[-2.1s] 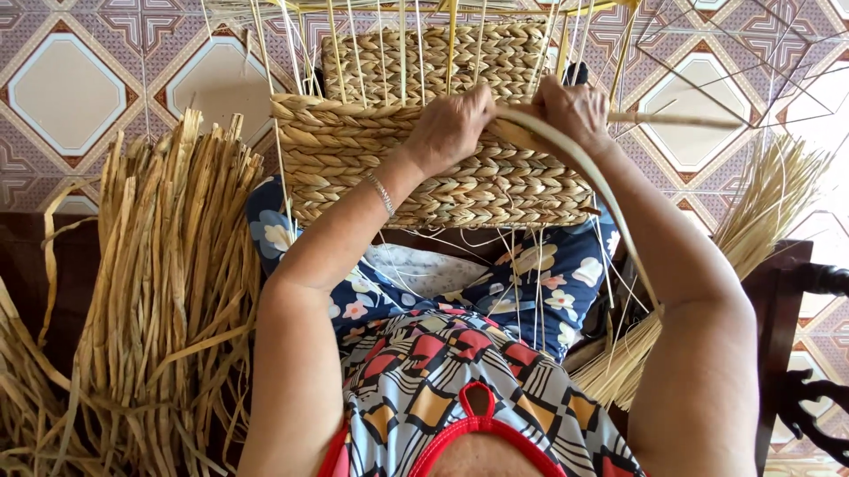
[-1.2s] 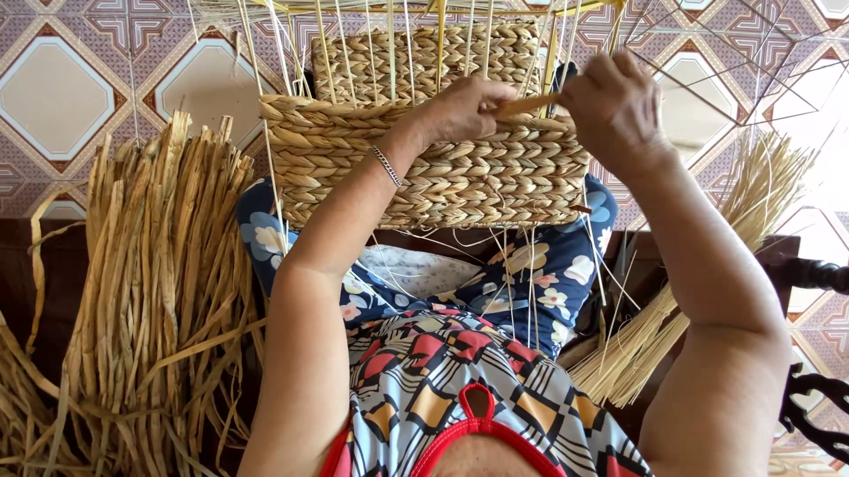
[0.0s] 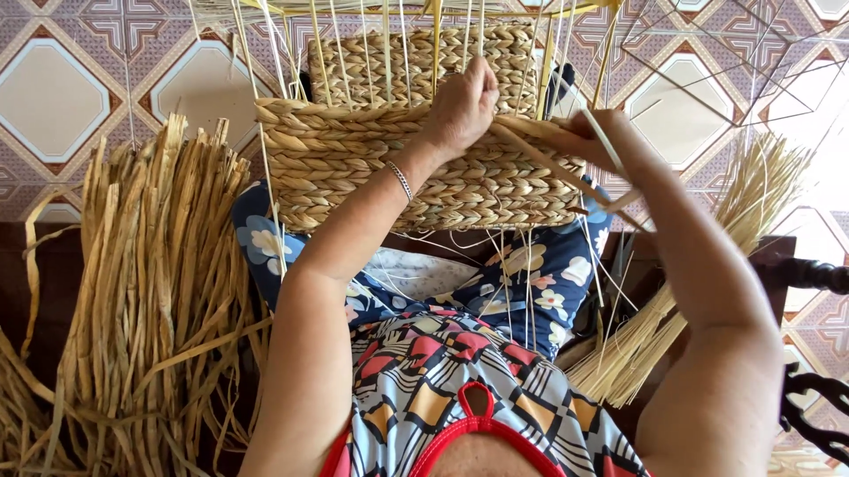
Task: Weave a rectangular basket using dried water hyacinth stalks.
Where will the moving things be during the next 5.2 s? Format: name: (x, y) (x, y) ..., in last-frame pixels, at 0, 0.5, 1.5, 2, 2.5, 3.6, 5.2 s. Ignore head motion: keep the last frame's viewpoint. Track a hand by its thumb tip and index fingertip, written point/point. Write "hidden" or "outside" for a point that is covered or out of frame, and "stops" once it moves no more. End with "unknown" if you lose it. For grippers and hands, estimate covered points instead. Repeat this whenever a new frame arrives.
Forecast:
woven rectangular basket on wire frame: (419, 146) (430, 145) (424, 149) (420, 152) (412, 153) (417, 151) (448, 144)
short stiff hyacinth stalk: (564, 172) (596, 173) (631, 87) (630, 113) (596, 134) (581, 158) (616, 169)
tapered flexible hyacinth stalk: (584, 129) (621, 135) (569, 159) (562, 152) (550, 142) (596, 126) (605, 115)
left hand: (498, 84)/(492, 83) (490, 51)/(484, 50) (534, 155)/(512, 128) (507, 118)/(505, 119) (498, 84)/(498, 36) (527, 106)/(526, 107) unknown
right hand: (555, 142)/(566, 148) (698, 181)/(711, 169) (569, 84)/(589, 86) (532, 111)/(565, 106) (538, 151)/(560, 143) (549, 109)/(576, 100) (631, 114)/(632, 110)

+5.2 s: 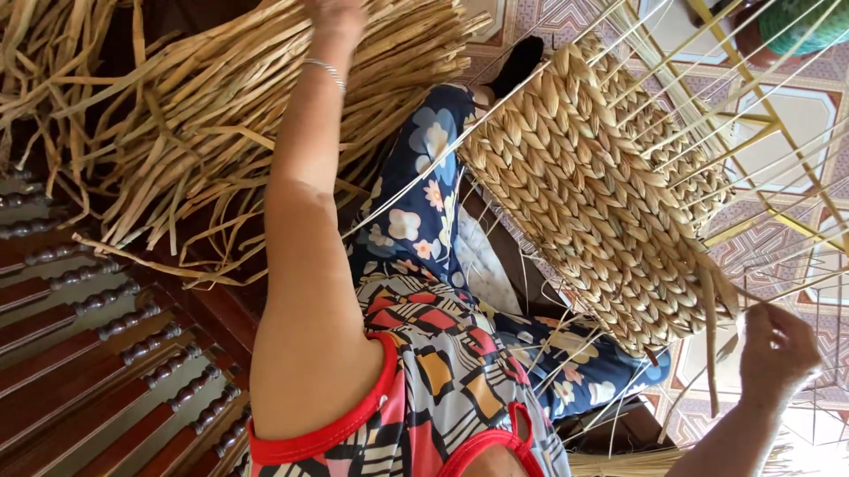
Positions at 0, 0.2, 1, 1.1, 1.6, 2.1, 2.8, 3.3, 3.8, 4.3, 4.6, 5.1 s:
woven rectangular basket on wire frame: (597, 199) (596, 203) (624, 201) (641, 197) (645, 211) (607, 196) (599, 193) (592, 186) (586, 189) (591, 186) (583, 183) (596, 191)
short stiff hyacinth stalk: (710, 334) (710, 334) (710, 334) (710, 334) (710, 334) (710, 327) (751, 349) (790, 310) (745, 286) (717, 294) (744, 299) (732, 300)
tapered flexible hyacinth stalk: (743, 297) (741, 294) (767, 310) (771, 312) (793, 327) hidden hidden hidden hidden hidden hidden hidden
long dried hyacinth stalk: hidden hidden (582, 118) (619, 167) (808, 386) (807, 392) (815, 360) (795, 375) (739, 348) (746, 381) (745, 362) (768, 382)
right hand: (759, 313)/(762, 311) (759, 318)/(763, 313) (699, 261)/(705, 246) (672, 234)/(688, 212) outside (755, 281)/(756, 284) (717, 265)/(736, 277) (789, 289)/(800, 303) (764, 282)/(764, 288) (728, 266)/(737, 283) (827, 333)/(840, 329) (711, 304)/(719, 291)

